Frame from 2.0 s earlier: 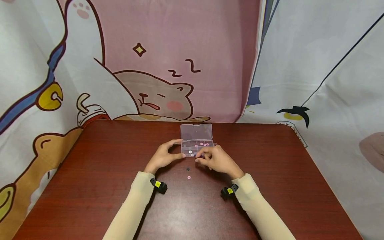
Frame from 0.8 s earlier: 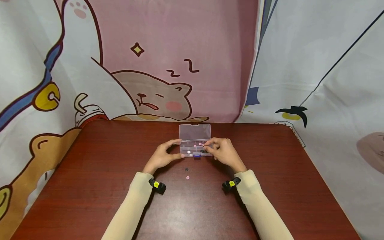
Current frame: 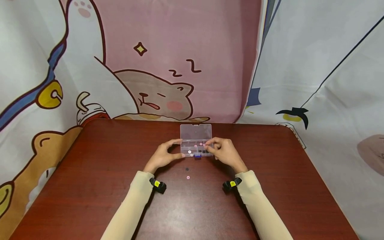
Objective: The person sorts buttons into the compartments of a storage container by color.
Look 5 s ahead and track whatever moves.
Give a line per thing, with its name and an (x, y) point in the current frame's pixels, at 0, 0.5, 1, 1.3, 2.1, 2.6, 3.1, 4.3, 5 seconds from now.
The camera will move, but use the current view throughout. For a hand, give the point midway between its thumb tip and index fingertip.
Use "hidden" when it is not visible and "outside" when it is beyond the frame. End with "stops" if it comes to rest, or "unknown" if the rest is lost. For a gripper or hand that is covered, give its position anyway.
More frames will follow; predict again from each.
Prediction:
small black button: (187, 169) (187, 169) (187, 169) (187, 169) (187, 169) (187, 169) (187, 170) (188, 167) (194, 157)
right hand: (209, 147) (203, 152) (196, 159) (194, 163) (191, 171) (191, 171) (191, 171) (192, 168) (198, 159)

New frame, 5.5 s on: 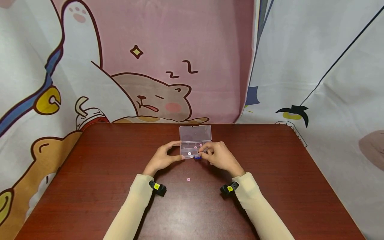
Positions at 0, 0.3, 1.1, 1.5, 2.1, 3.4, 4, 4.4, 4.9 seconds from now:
small black button: (199, 153) (201, 151) (209, 146) hidden hidden hidden hidden hidden hidden
right hand: (203, 154) (206, 151) (213, 148) (213, 147) (209, 149) (196, 172) (191, 180) stops

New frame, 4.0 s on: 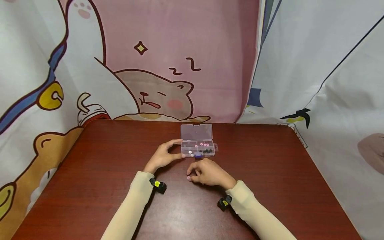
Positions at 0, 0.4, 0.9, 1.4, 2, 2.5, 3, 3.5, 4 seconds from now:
small pink button: (188, 177) (188, 178) (188, 178) (192, 168) (198, 154) (199, 148) (200, 142) stops
right hand: (192, 178) (192, 180) (192, 179) (196, 170) (202, 156) (204, 149) (204, 143) (205, 140) (205, 139)

